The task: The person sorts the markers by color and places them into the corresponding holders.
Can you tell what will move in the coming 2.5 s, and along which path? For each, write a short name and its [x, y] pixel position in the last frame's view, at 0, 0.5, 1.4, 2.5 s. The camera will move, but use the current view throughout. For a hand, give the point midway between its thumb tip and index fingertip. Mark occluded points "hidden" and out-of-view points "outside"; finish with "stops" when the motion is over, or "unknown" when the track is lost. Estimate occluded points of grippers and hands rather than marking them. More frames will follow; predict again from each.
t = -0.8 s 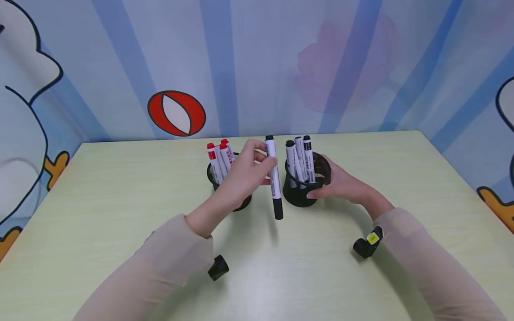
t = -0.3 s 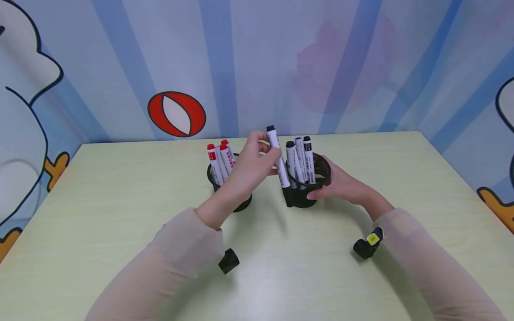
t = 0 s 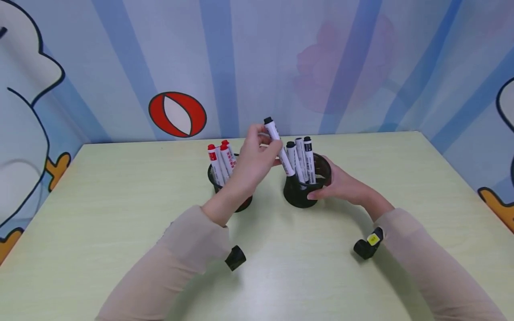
white marker with black cap: [282, 155] [285, 150] [292, 164] [293, 171]
left hand: [274, 138] [275, 134] [285, 147] [287, 156]

